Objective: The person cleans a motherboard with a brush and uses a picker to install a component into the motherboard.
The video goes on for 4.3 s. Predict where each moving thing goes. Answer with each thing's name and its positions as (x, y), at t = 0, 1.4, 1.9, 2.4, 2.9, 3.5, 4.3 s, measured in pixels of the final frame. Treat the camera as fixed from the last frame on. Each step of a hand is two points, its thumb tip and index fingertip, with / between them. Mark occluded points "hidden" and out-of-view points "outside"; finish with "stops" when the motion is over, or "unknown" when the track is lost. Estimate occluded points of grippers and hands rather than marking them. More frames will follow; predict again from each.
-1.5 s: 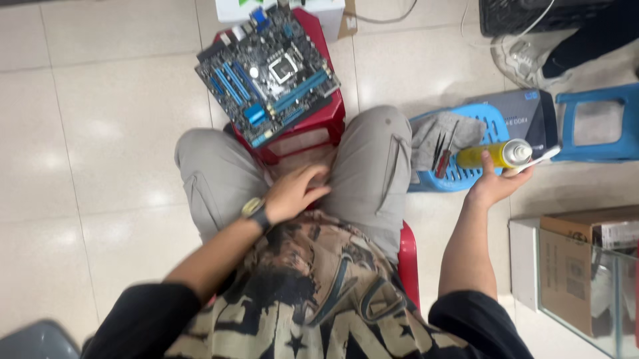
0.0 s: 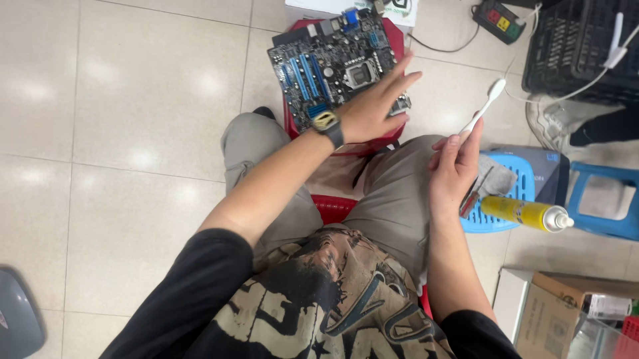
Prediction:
white toothbrush: (477, 117) (381, 96) (376, 94) (371, 103) (368, 104) (381, 102) (407, 94)
left hand: (406, 119)/(422, 74) (344, 79)/(326, 35) stops
right hand: (455, 138)/(482, 120) (386, 120)/(386, 99) (380, 119)/(382, 98) (378, 127)/(378, 106) (374, 129)/(374, 108) (387, 129)/(387, 107) (409, 119)/(413, 100)

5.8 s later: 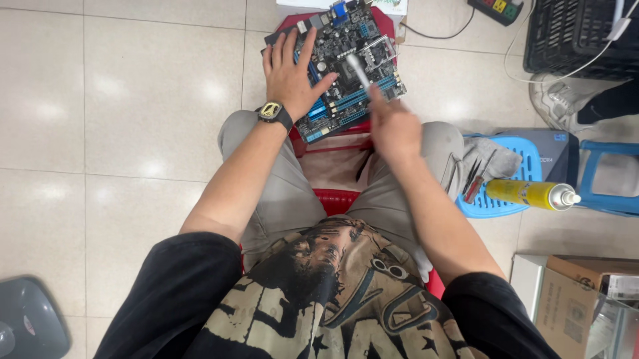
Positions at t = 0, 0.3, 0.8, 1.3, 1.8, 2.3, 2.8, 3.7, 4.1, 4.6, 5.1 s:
white toothbrush: (366, 84) (373, 88) (361, 96) (359, 95) (357, 103) (364, 106) (385, 97) (388, 101) (397, 108) (401, 98) (411, 95)
left hand: (336, 72)/(314, 30) (336, 73)/(314, 31) (323, 63)/(313, 31) (323, 64)/(314, 31) (322, 63)/(313, 31) (321, 64)/(313, 31) (320, 65)/(311, 32) (320, 68)/(332, 38) stops
right hand: (374, 107)/(372, 85) (383, 111)/(381, 91) (372, 118)/(370, 97) (369, 119)/(367, 97) (368, 123)/(366, 103) (378, 128)/(372, 107) (397, 117)/(392, 98) (418, 105)/(400, 97) (411, 119)/(409, 105) (413, 99)/(414, 91) (426, 96)/(425, 88)

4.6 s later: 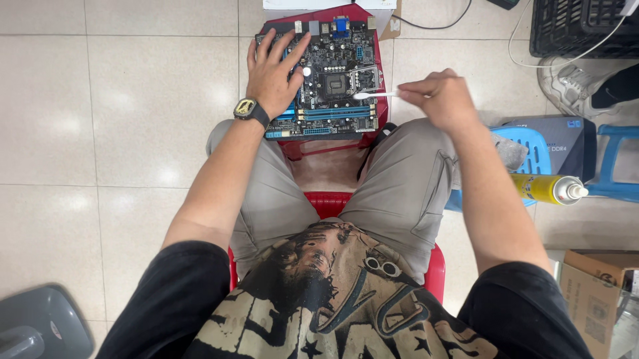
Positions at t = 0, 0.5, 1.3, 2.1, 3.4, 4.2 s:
white toothbrush: (387, 94) (398, 90) (396, 94) (412, 106) (372, 116) (385, 113)
left hand: (298, 68)/(308, 37) (299, 67)/(308, 34) (297, 68)/(306, 35) (294, 69)/(297, 34) (292, 68)/(285, 34) (290, 69)/(283, 35)
right hand: (399, 94)/(401, 86) (414, 91)/(412, 82) (412, 90)/(409, 85) (428, 109)/(429, 107) (378, 142)/(377, 119) (385, 142)/(388, 121)

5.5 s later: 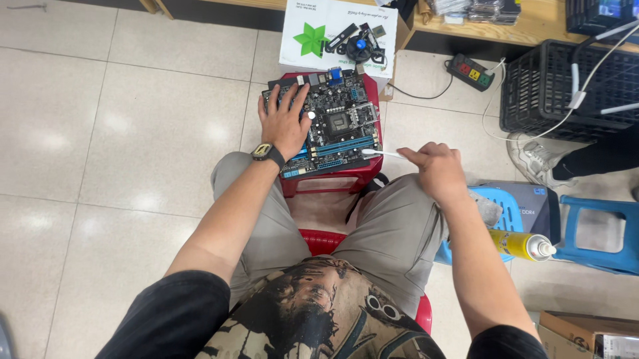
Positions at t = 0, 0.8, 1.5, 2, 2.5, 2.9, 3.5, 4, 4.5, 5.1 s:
white toothbrush: (389, 154) (377, 161) (370, 151) (369, 148) (356, 152) (331, 165) (359, 151) (375, 147) (345, 152) (341, 144)
right hand: (420, 159)/(402, 154) (383, 186)/(382, 170) (369, 178)/(374, 157) (369, 176)/(374, 155) (357, 179)/(360, 159) (337, 191)/(335, 173) (363, 174)/(365, 157) (377, 173)/(380, 152) (349, 173)/(350, 156) (349, 166)/(346, 148)

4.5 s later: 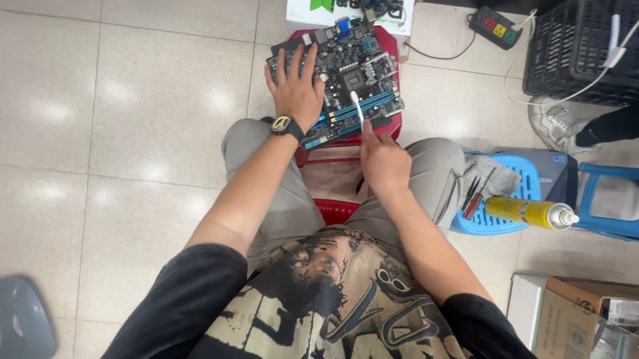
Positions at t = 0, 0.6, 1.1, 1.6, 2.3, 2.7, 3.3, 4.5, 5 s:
white toothbrush: (361, 117) (357, 108) (351, 112) (355, 104) (359, 117) (340, 106) (357, 115) (400, 94) (416, 94)
right hand: (365, 140)/(367, 121) (366, 132)/(363, 113) (363, 140)/(356, 121) (364, 129)/(361, 112) (374, 139)/(366, 122) (353, 125)/(345, 108) (375, 131)/(362, 118) (437, 93)/(411, 87) (445, 91)/(425, 88)

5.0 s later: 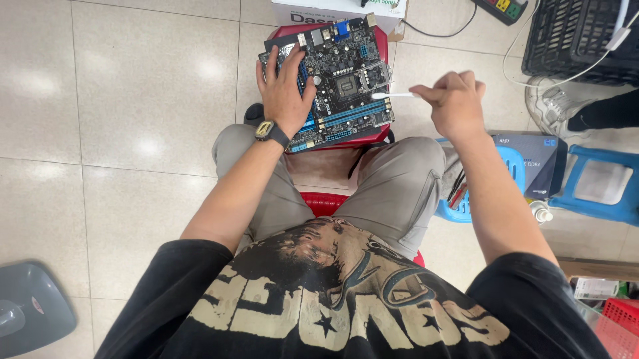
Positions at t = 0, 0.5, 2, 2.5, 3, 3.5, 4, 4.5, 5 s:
white toothbrush: (402, 95) (427, 102) (359, 110) (363, 104) (354, 111) (351, 111) (321, 100) stops
left hand: (309, 79)/(304, 54) (309, 79)/(304, 56) (314, 148)/(306, 105) (312, 148)/(307, 108) (292, 140)/(302, 99) (305, 141)/(299, 86) (303, 139)/(288, 79) stops
right hand: (432, 92)/(412, 89) (450, 104)/(439, 102) (359, 136)/(364, 119) (369, 131)/(370, 114) (386, 125)/(371, 114) (387, 128)/(368, 116) (359, 117)/(335, 102) (355, 116)/(332, 104) (351, 124)/(328, 110)

